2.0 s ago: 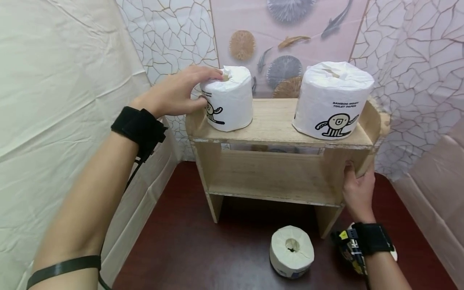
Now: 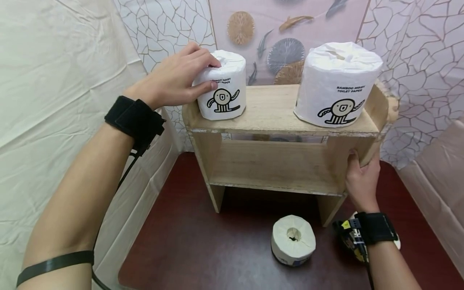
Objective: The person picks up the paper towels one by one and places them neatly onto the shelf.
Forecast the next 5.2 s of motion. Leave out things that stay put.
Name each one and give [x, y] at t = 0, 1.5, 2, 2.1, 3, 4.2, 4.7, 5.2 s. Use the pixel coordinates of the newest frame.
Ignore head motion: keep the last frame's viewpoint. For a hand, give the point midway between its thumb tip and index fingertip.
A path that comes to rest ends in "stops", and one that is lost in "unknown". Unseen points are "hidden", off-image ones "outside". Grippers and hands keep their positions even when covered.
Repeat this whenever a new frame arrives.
smaller white toilet roll with cartoon wrapper: [221, 85] [233, 87] [234, 88] [234, 89] [234, 89] [239, 88] stops
left hand: [222, 77] [232, 82] [233, 83] [232, 83] [232, 83] [239, 81] [243, 81] [246, 82]

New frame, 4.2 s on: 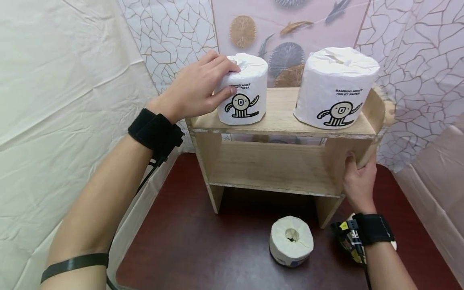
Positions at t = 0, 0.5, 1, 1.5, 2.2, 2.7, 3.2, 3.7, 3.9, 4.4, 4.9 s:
left hand: [241, 82] [245, 83] [248, 83] [250, 87] [254, 96] [255, 98] [256, 105] [259, 117] [261, 120] [263, 128] [263, 137]

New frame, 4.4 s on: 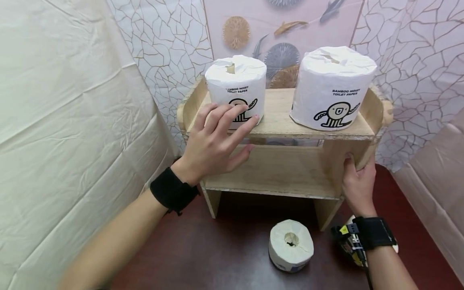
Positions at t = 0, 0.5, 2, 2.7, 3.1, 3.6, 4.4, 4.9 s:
left hand: [258, 131] [259, 140] [273, 177] [274, 189] [275, 193] [276, 199] [285, 213] [289, 222]

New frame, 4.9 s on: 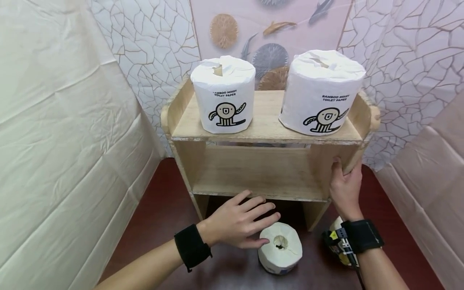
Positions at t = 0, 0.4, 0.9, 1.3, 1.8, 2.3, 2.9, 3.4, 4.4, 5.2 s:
left hand: [278, 226] [282, 228] [281, 234] [282, 240] [283, 247] [282, 252] [283, 253] [280, 256] [278, 255] [277, 260]

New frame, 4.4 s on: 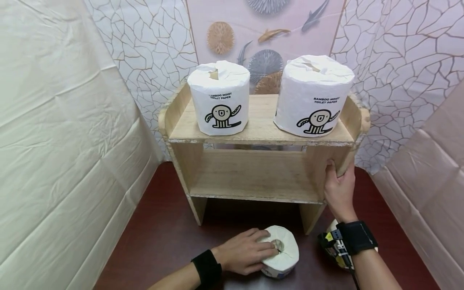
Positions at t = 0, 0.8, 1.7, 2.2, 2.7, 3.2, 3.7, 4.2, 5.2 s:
cream toilet roll with blue label: [278, 251] [278, 256] [268, 248] [263, 241] [259, 239] [252, 231] [243, 222] [234, 212] [219, 187]
left hand: [276, 258] [274, 263] [263, 256] [259, 250] [255, 247] [248, 238] [238, 230] [232, 220] [218, 196]

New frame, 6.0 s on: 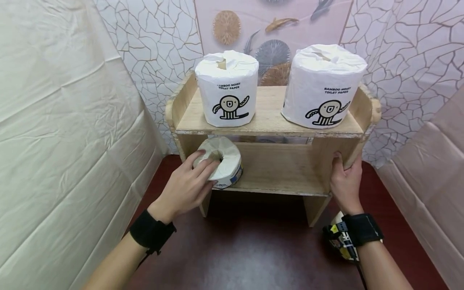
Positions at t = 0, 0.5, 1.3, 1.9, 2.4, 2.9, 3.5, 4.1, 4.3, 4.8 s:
cream toilet roll with blue label: [218, 163] [224, 160] stops
left hand: [221, 171] [228, 165] [233, 159] [234, 160] [224, 155] [222, 154] [224, 154] [225, 157] stops

